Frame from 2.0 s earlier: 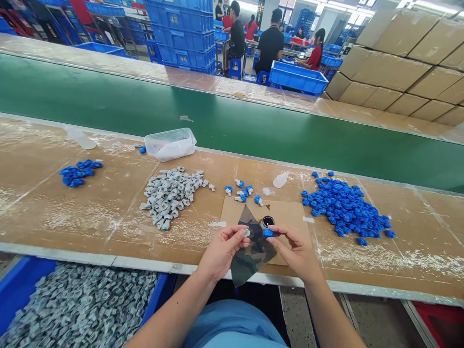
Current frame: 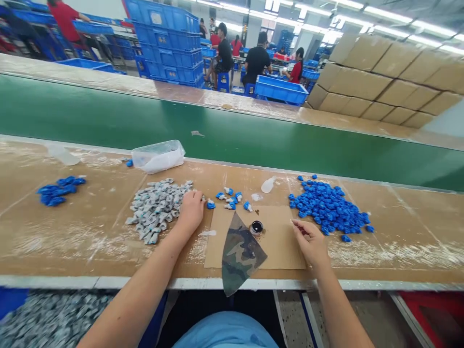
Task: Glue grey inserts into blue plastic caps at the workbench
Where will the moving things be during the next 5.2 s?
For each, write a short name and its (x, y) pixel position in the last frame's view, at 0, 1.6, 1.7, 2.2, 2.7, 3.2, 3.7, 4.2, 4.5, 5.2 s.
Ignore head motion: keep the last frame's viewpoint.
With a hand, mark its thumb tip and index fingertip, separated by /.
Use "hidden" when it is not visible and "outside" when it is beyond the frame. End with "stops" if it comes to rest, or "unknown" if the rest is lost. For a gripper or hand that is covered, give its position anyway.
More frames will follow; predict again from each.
blue plastic cap: hidden (303, 219) (294, 224) (263, 227) (261, 233) (255, 246) (246, 226) (233, 213) stops
grey plastic insert: hidden (216, 233) (227, 238) (244, 238) (248, 239) (250, 248) (241, 228) (233, 208) stops
blue plastic cap: hidden hidden hidden hidden hidden hidden hidden (318, 222) (306, 230) (269, 229)
left hand: (204, 201)/(208, 198) (216, 237)/(213, 232) (228, 242)/(223, 234) (246, 241)/(246, 233) (250, 243)/(247, 232) (255, 249)/(253, 238) (243, 228)/(241, 221) (205, 217)/(210, 208) (192, 213)/(192, 211) (203, 217)/(206, 211)
right hand: (296, 227)/(291, 224) (300, 221)/(295, 214) (291, 226)/(287, 219) (266, 229)/(258, 224) (264, 236)/(257, 230) (258, 248)/(254, 246) (295, 225)/(290, 223) (315, 221)/(315, 219) (308, 230)/(301, 224) (270, 230)/(264, 226)

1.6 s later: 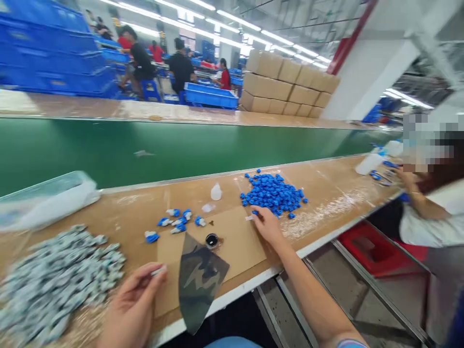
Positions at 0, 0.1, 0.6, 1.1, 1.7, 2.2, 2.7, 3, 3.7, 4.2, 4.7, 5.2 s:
blue plastic cap: (254, 213) (247, 221) (217, 238) (214, 246) (209, 263) (198, 245) (181, 237) stops
grey plastic insert: (159, 272) (173, 271) (196, 260) (202, 258) (203, 268) (192, 250) (180, 231) stops
blue plastic cap: hidden hidden hidden hidden hidden hidden (268, 209) (260, 220) (222, 237) (219, 237) (209, 255) (210, 263)
grey plastic insert: hidden hidden hidden hidden hidden hidden hidden hidden (138, 254) (197, 258) (206, 261) (207, 268)
left hand: (159, 278)/(158, 271) (175, 276)/(172, 267) (199, 262)/(200, 252) (205, 261)/(201, 251) (210, 266)/(207, 255) (195, 249)/(192, 242) (144, 257)/(150, 243) (125, 260)/(125, 257) (138, 259)/(144, 249) (198, 262)/(200, 254) (208, 262)/(205, 250) (210, 266)/(208, 255)
right hand: (253, 216)/(248, 211) (244, 224)/(240, 219) (220, 238)/(212, 237) (217, 247)/(209, 244) (212, 264)/(208, 263) (247, 221)/(244, 221) (265, 210)/(266, 207) (261, 220)/(255, 217) (223, 238)/(218, 236) (221, 238)/(215, 236) (214, 256)/(207, 253) (211, 267)/(207, 266)

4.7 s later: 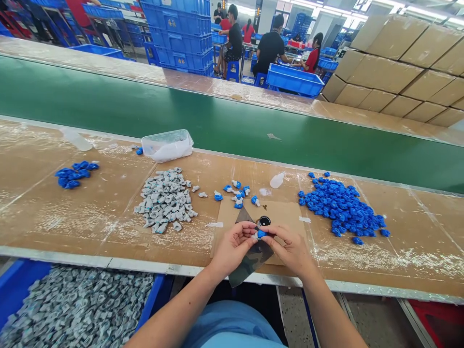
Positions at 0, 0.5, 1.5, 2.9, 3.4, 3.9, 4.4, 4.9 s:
bunch of assembled blue and grey caps: (238, 193) (238, 193) (249, 180) (306, 166) stops
blue plastic cap: hidden hidden hidden (315, 214) (311, 217) (290, 227) (288, 237) (285, 238)
left hand: (258, 239)/(256, 227) (260, 243)/(258, 232) (259, 185)/(242, 169) unknown
right hand: (265, 237)/(259, 231) (261, 245)/(257, 242) (310, 213)/(313, 205) (311, 212)/(308, 210) (315, 219)/(313, 216) (293, 233)/(289, 222) (287, 238)/(287, 237) (281, 238)/(282, 237)

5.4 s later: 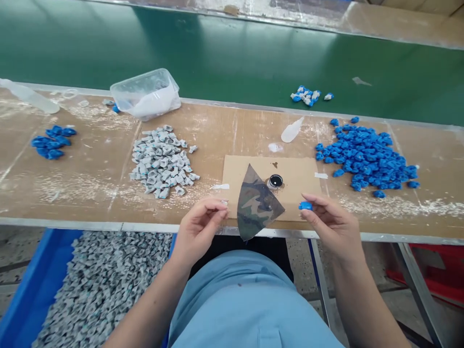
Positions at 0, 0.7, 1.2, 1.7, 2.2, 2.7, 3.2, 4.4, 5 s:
blue plastic cap: (305, 206) (293, 269) (294, 242) (295, 215) (296, 189) (284, 181) (284, 181) (278, 203) (241, 145)
grey plastic insert: (224, 204) hidden hidden hidden (256, 208) (261, 193) (261, 193) (271, 206) (235, 146)
left hand: (225, 211)/(227, 209) (231, 270)/(234, 273) (229, 243)/(228, 247) (228, 251)/(233, 256) (262, 213)/(265, 207) (265, 196)/(263, 188) (264, 197)/(261, 192) (277, 206)/(274, 197) (233, 148)/(236, 141)
right hand: (304, 211)/(303, 197) (289, 274)/(282, 274) (275, 252)/(272, 256) (283, 259)/(274, 261) (297, 194)/(294, 184) (288, 184)/(279, 177) (289, 184)/(280, 178) (279, 208)/(274, 203) (333, 169)/(332, 171)

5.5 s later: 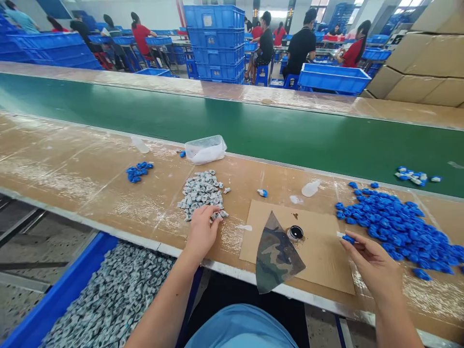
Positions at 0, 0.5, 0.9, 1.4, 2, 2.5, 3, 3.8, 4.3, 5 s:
blue plastic cap: (349, 239) (307, 235) (301, 233) (303, 235) (306, 237) (292, 255) (289, 260) (295, 261) (294, 267) (295, 274)
grey plastic insert: (215, 215) (224, 207) (248, 227) (274, 256) (274, 256) (281, 251) (284, 260) (290, 261) (290, 268) (291, 274)
left hand: (218, 218)/(222, 213) (222, 211)/(228, 205) (250, 231)/(253, 229) (276, 259)/(275, 250) (274, 260)/(272, 252) (283, 254)/(278, 243) (285, 262)/(287, 251) (292, 261)/(291, 256) (293, 270)/(294, 265) (297, 276)/(295, 266)
right hand: (342, 240)/(342, 232) (311, 239)/(305, 233) (306, 237)/(299, 232) (309, 239)/(304, 234) (318, 244)/(313, 237) (298, 259)/(294, 251) (294, 266)/(291, 262) (299, 266)/(295, 263) (301, 274)/(295, 272) (303, 281)/(295, 274)

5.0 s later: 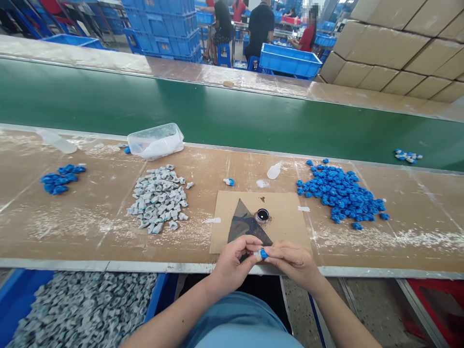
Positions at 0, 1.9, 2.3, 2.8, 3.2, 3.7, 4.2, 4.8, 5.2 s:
blue plastic cap: (264, 253) (222, 188) (222, 188) (222, 188) (222, 188) (222, 188) (222, 188) hidden hidden
grey plastic insert: (258, 255) (221, 183) (221, 183) (221, 183) (221, 183) (221, 183) (221, 183) hidden hidden
blue plastic cap: hidden (338, 221) (294, 220) (269, 214) (268, 214) (256, 231) (255, 238) (229, 194) (229, 186)
grey plastic insert: hidden hidden (185, 215) (200, 215) (229, 225) (248, 234) (250, 241) (224, 196) (226, 184)
left hand: (264, 255)/(263, 246) (178, 202)/(180, 197) (186, 218)/(191, 216) (201, 219)/(205, 211) (232, 229)/(231, 223) (252, 238)/(249, 227) (254, 241)/(254, 231) (227, 198)/(226, 193) (186, 202)/(189, 193)
right hand: (270, 258)/(262, 254) (326, 217)/(330, 218) (290, 221)/(289, 214) (272, 216)/(266, 212) (272, 217)/(265, 213) (260, 235)/(255, 230) (259, 242)/(254, 240) (310, 197)/(308, 195) (304, 202)/(303, 198)

